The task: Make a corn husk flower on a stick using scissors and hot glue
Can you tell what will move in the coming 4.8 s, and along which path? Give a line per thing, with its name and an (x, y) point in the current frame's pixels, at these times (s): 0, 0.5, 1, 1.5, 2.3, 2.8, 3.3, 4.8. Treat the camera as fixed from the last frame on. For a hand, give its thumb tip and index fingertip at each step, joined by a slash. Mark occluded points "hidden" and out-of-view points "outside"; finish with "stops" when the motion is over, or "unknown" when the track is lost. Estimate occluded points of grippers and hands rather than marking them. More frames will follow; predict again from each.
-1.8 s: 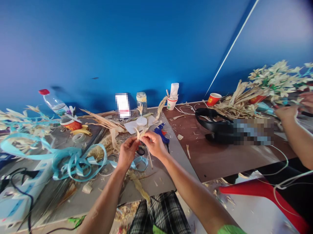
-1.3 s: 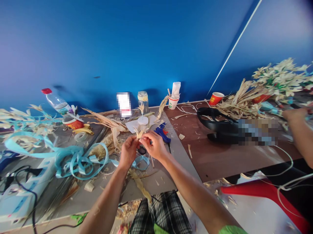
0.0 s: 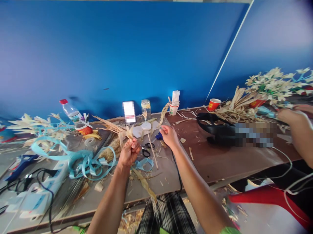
small corn husk flower: (130, 134) (135, 136) (139, 135) (140, 135) (145, 138) (147, 140) stops
left hand: (134, 140)/(135, 141) (136, 141)/(139, 141) (138, 140)/(138, 140) (140, 141)/(139, 138) (143, 142)/(144, 140) (145, 144)/(144, 142) stops
right hand: (160, 130)/(161, 128) (144, 132)/(140, 130) (139, 138)/(140, 139) (144, 134)/(144, 139) (146, 136)/(146, 139) (148, 136)/(150, 144) (150, 135)/(151, 142) (148, 137)/(149, 139)

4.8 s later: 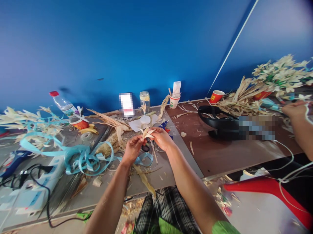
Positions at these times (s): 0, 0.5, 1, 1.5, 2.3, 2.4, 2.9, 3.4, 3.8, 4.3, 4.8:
small corn husk flower: (146, 134) (149, 136) (149, 135) (143, 131) (141, 130) stops
blue hot glue gun: (164, 127) (164, 127) (164, 127) (164, 127) (161, 130) (161, 130) (161, 130) (163, 127) (165, 123) (168, 128) (171, 127)
left hand: (144, 139)/(144, 138) (146, 140)/(146, 139) (145, 139)/(145, 137) (141, 137)/(140, 135) (139, 136)/(138, 134) stops
right hand: (147, 132)/(148, 134) (149, 131)/(150, 136) (149, 130)/(151, 136) (156, 122)/(152, 129) (164, 135)/(168, 131) (162, 137)/(166, 131) (164, 139)/(166, 126) unknown

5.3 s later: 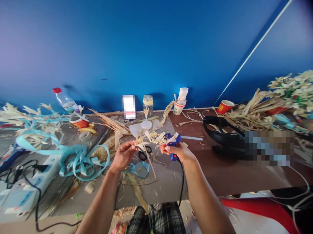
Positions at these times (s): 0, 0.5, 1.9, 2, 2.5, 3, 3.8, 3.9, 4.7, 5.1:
small corn husk flower: (140, 142) (142, 143) (142, 144) (142, 144) (141, 144) (132, 139) (137, 142) (138, 142) (128, 139) (128, 139)
blue hot glue gun: (172, 143) (169, 143) (164, 145) (164, 145) (165, 143) (169, 140) (170, 141) (170, 140) (159, 145) (158, 144)
left hand: (135, 147)/(136, 143) (136, 148)/(137, 144) (137, 148)/(138, 143) (136, 148)/(138, 143) (136, 148)/(138, 141) (131, 143)/(134, 139) (138, 147)/(141, 144) (137, 145)/(139, 144) (135, 139)/(132, 141) (135, 140)/(133, 142)
right hand: (166, 148)/(164, 150) (164, 150)/(162, 152) (157, 150)/(158, 153) (158, 150)/(158, 152) (160, 148)/(159, 151) (164, 142)/(162, 146) (162, 141)/(162, 145) (163, 140)/(162, 145) (151, 149)/(153, 153) (150, 148)/(154, 153)

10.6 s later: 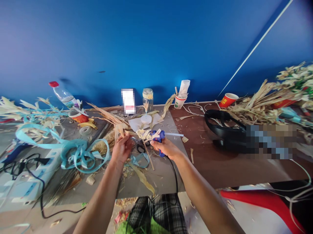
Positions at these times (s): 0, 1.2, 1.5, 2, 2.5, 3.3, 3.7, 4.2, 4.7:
small corn husk flower: (125, 133) (127, 134) (126, 134) (124, 133) (124, 133) (135, 137) (138, 137) (140, 134) (144, 137)
blue hot glue gun: (158, 138) (160, 138) (160, 138) (164, 136) (166, 130) (171, 138) stops
left hand: (131, 135)/(129, 136) (133, 136)/(130, 138) (132, 136)/(130, 138) (130, 135)/(128, 138) (130, 136)/(128, 138) (139, 142)/(139, 143) (143, 144)/(143, 144) (137, 138)/(140, 138) (141, 143)/(139, 141)
right hand: (151, 142)/(157, 145) (153, 141)/(158, 146) (153, 141)/(158, 146) (159, 135)/(155, 138) (164, 132)/(167, 130) (147, 135)/(146, 137) (141, 140)/(143, 141) (153, 128)/(156, 130) (149, 130)/(152, 131)

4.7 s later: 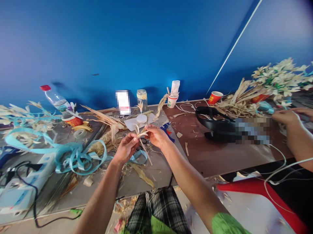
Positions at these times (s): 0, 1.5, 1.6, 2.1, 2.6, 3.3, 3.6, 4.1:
small corn husk flower: (140, 133) (142, 134) (142, 134) (140, 132) (136, 130) (135, 131) (134, 129) (136, 129)
left hand: (138, 139)/(136, 137) (139, 139)/(138, 136) (139, 139)/(138, 136) (137, 136)/(135, 136) (133, 134)/(132, 135) (132, 139)/(133, 138) (131, 136)/(132, 136) (133, 135)/(133, 135)
right hand: (145, 127)/(148, 128) (144, 130)/(148, 130) (144, 130)/(148, 130) (145, 126)/(144, 129) (136, 135)/(135, 134) (136, 137)/(136, 135) (137, 136)/(135, 133) (135, 136)/(134, 133)

